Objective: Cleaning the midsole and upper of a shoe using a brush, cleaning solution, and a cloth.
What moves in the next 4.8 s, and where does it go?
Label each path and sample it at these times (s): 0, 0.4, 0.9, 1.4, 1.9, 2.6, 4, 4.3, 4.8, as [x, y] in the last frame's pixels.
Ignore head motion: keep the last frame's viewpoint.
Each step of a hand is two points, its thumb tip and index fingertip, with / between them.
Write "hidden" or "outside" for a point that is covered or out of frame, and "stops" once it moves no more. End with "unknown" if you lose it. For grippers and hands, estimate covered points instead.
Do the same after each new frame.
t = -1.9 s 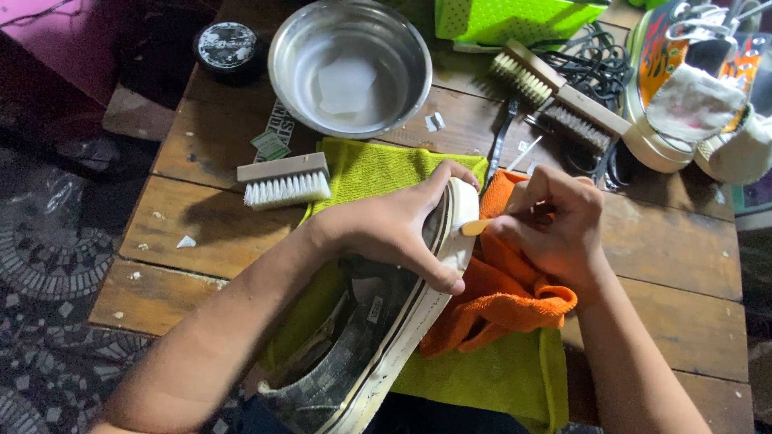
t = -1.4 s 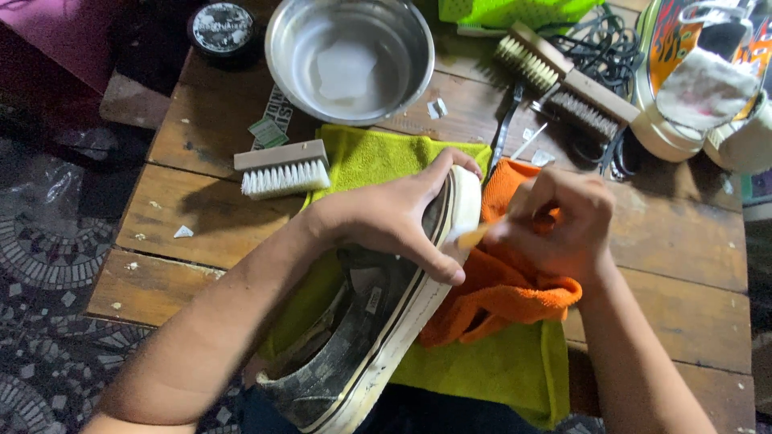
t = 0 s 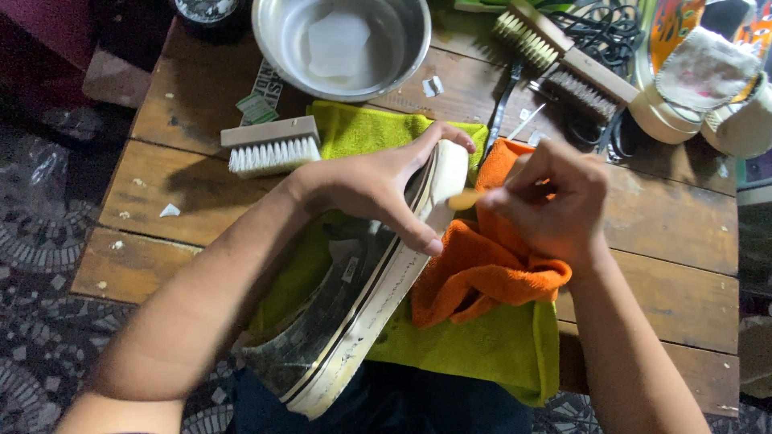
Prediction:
dark checkered slip-on shoe: [356, 280] [360, 282] [362, 282] [365, 282] [371, 283] [375, 287] stops
wooden toothbrush: [489, 197] [484, 205] [537, 152] [483, 127] stops
orange microfiber cloth: [489, 251] [489, 251] [489, 251] [489, 251] [487, 239] [483, 237] [477, 240] [480, 240] [487, 240]
left hand: [433, 252]/[471, 157] [442, 259]/[472, 156] [443, 258]/[468, 158] [446, 259]/[467, 159] [456, 264]/[469, 161] [457, 270]/[472, 167] [457, 273]/[470, 166] stops
right hand: [479, 198]/[519, 197] [479, 203]/[516, 198] [511, 145]/[552, 151] [519, 292]/[498, 275] [493, 214]/[485, 203] [497, 227]/[490, 217] [497, 227]/[495, 217] [506, 236]/[494, 222] [503, 228]/[495, 212]

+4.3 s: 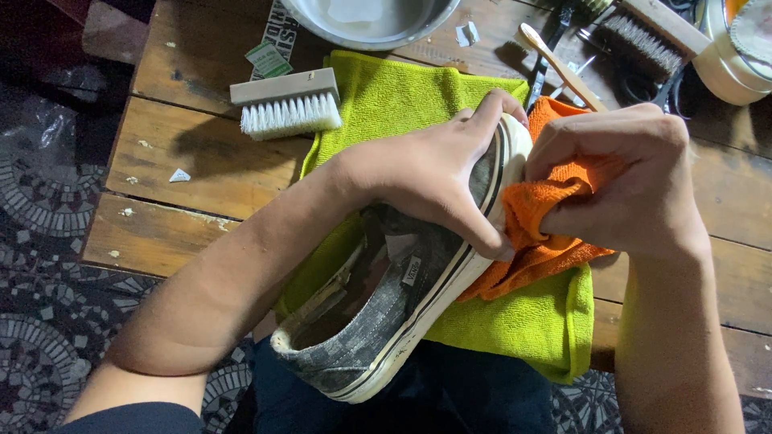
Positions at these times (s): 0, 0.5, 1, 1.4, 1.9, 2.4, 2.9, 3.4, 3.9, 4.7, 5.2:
right hand: [555, 210]/[543, 194] [551, 201]/[543, 183] [548, 188]/[542, 172] [562, 167]/[550, 158] [555, 202]/[541, 191] [549, 183]/[546, 176] [569, 169]/[547, 153] [548, 190]/[541, 185] [545, 185]/[542, 177] [568, 201]/[570, 177] [550, 191]/[564, 183]

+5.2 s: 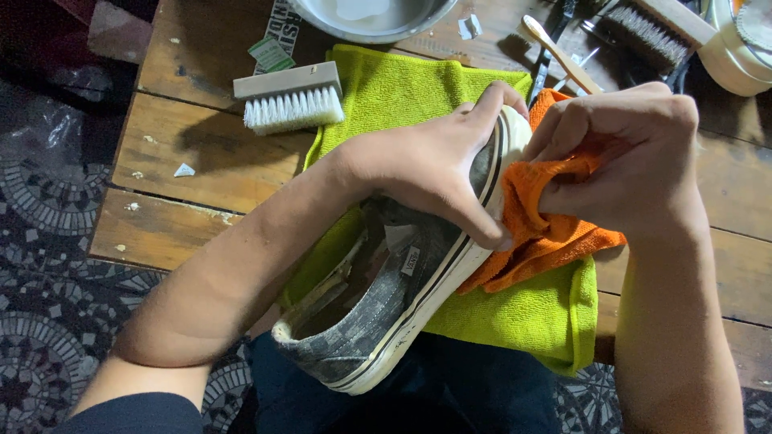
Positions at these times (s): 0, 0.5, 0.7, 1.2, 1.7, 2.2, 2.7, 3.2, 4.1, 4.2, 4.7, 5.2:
dark checkered slip-on shoe: [405, 256] [405, 256] [405, 258] [404, 256] [396, 248] [396, 256] [398, 258] [401, 257] [391, 218] [395, 220] [410, 221] [410, 222]
orange microfiber cloth: [546, 205] [548, 207] [549, 207] [555, 199] [564, 181] [552, 202] [577, 173] [593, 169] [582, 187] [552, 197] [546, 201] [542, 201]
left hand: [499, 248]/[519, 126] [497, 249]/[522, 126] [497, 249]/[521, 127] [501, 248]/[516, 130] [482, 235]/[515, 120] [493, 246]/[514, 124] [514, 194]/[512, 122] [512, 181]/[517, 118] [456, 74]/[501, 59] [458, 89]/[504, 59] [520, 189]/[515, 68] [506, 179]/[514, 70]
right hand: [552, 181]/[566, 172] [543, 180]/[565, 173] [549, 183]/[566, 177] [563, 140]/[585, 143] [618, 90]/[642, 83] [524, 166]/[495, 151] [518, 188]/[487, 211] [517, 225]/[465, 229] [470, 278]/[439, 292] [546, 190]/[510, 194] [547, 133]/[536, 111] [560, 138]/[550, 118]

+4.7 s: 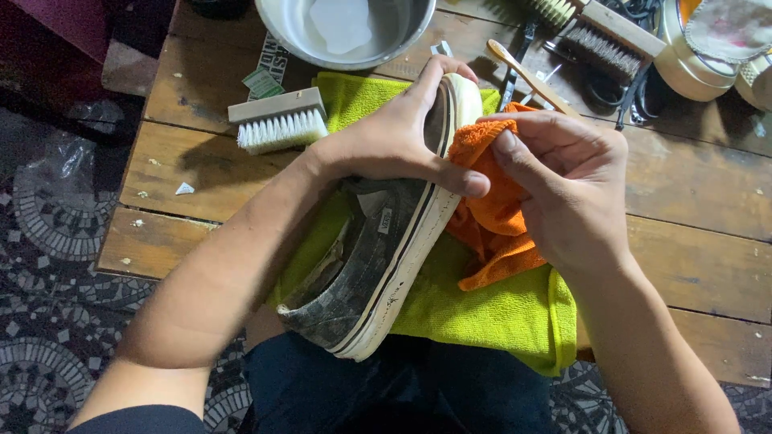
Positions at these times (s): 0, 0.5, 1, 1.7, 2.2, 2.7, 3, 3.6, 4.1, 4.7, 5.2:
dark checkered slip-on shoe: [386, 224] [387, 225] [381, 218] [376, 223] [377, 220] [384, 242] [387, 252] [384, 267] [383, 270] [383, 271] [366, 226]
orange microfiber cloth: [504, 199] [503, 201] [528, 177] [534, 169] [532, 174] [521, 200] [531, 193] [530, 220] [525, 206] [539, 184] [526, 200]
left hand: [479, 189]/[474, 84] [469, 182]/[473, 86] [447, 78]/[470, 96] [458, 97]/[470, 89] [464, 146]/[465, 81] [477, 207]/[488, 109] [480, 227]/[490, 115] [481, 249]/[488, 79] [481, 251]/[502, 82] [478, 251]/[509, 103] [455, 181]/[471, 38]
right hand: [499, 138]/[490, 120] [511, 142]/[503, 125] [609, 69]/[609, 61] [462, 157]/[440, 152] [451, 225]/[415, 240] [528, 103]/[518, 98] [559, 98]/[541, 79] [495, 128]/[485, 123] [514, 157]/[482, 162] [510, 206]/[490, 216] [638, 38]/[603, 91]

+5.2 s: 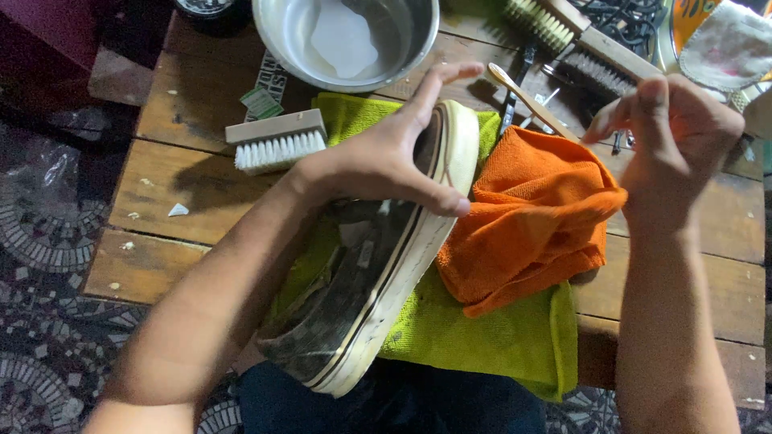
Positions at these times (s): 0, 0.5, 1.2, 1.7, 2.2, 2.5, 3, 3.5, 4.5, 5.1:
dark checkered slip-on shoe: [372, 256] [370, 240] [380, 244] [379, 246] [380, 246] [381, 246] [382, 246] [379, 246] [381, 249] [384, 249]
wooden toothbrush: [534, 105] [539, 88] [390, 32] [405, 25] [398, 40] [395, 43] [422, 51] [514, 81] [520, 138] [526, 130]
left hand: [463, 212]/[480, 70] [453, 187]/[479, 80] [467, 206]/[461, 125] [457, 210]/[461, 105] [461, 208]/[458, 100] [461, 206]/[460, 101] [460, 209]/[440, 74] [455, 205]/[449, 93] [471, 217]/[469, 116] [474, 224]/[470, 111]
right hand: [643, 75]/[606, 122] [558, 109]/[555, 104] [416, 33]/[423, 29] [448, 25]/[431, 19] [433, 42]/[421, 35] [435, 45]/[419, 33] [471, 59]/[460, 53] [553, 98]/[548, 89] [508, 145]/[526, 158] [513, 149]/[533, 154]

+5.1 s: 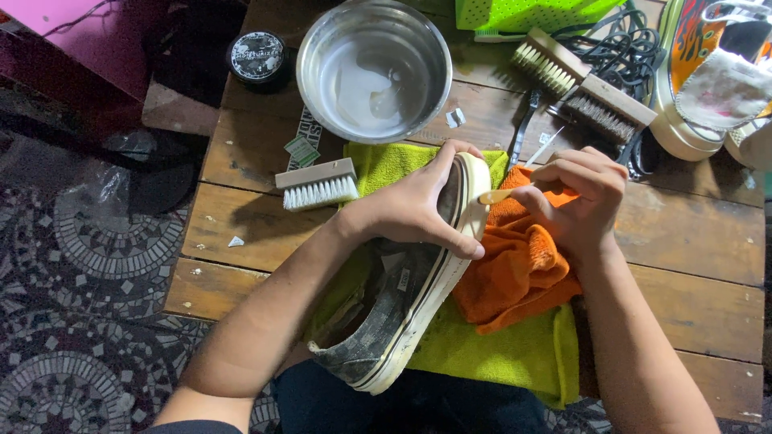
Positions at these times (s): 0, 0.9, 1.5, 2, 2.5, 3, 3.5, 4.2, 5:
wooden toothbrush: [519, 192] [507, 211] [505, 189] [508, 194] [504, 194] [508, 197] [507, 200] [506, 198] [511, 194]
right hand: [514, 195]/[533, 194] [493, 215]/[520, 210] [501, 195]/[523, 197] [505, 194]/[529, 197] [503, 191]/[527, 198] [498, 201]/[519, 201] [501, 204]/[526, 197] [503, 199]/[519, 202] [500, 191]/[516, 201]

